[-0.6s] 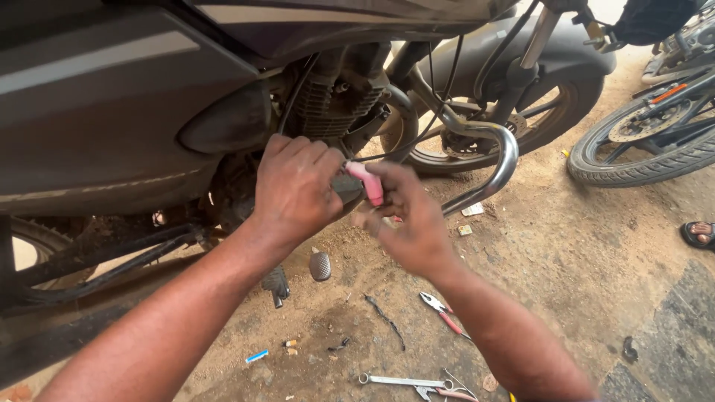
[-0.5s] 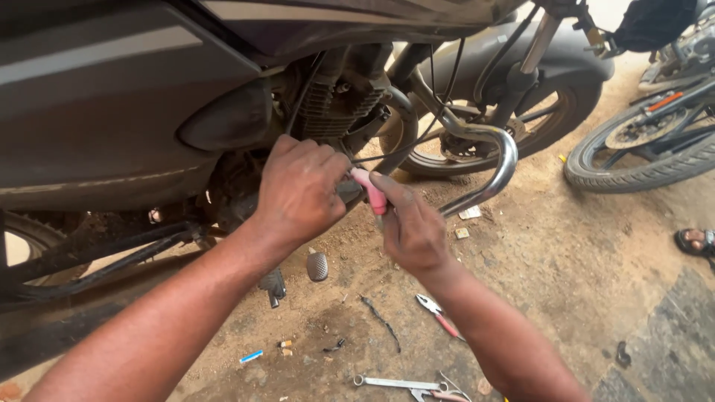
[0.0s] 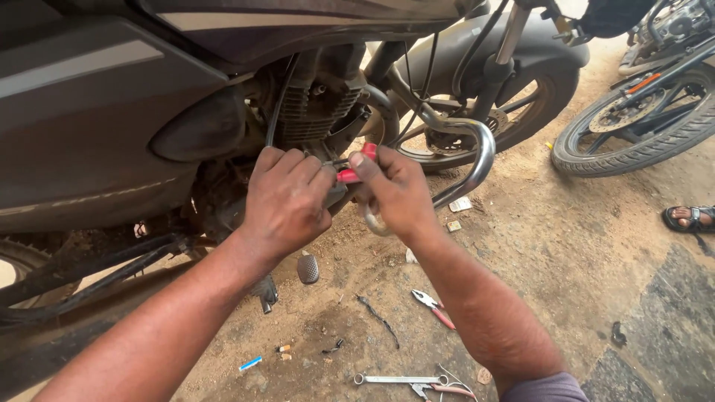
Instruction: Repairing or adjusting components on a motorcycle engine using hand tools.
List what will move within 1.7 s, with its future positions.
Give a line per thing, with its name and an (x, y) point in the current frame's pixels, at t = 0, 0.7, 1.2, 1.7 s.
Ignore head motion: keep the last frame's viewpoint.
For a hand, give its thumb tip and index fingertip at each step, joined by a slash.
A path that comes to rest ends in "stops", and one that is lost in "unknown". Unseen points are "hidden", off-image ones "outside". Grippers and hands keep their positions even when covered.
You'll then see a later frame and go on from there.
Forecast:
red spark plug cap: (356, 168) (346, 179) (336, 90) (330, 87)
left hand: (317, 184)/(325, 179) (327, 184)/(323, 174) (315, 170)/(309, 128) (312, 169)/(308, 138)
right hand: (355, 160)/(356, 168) (350, 187)/(348, 161) (353, 99)/(346, 79) (344, 93)/(336, 74)

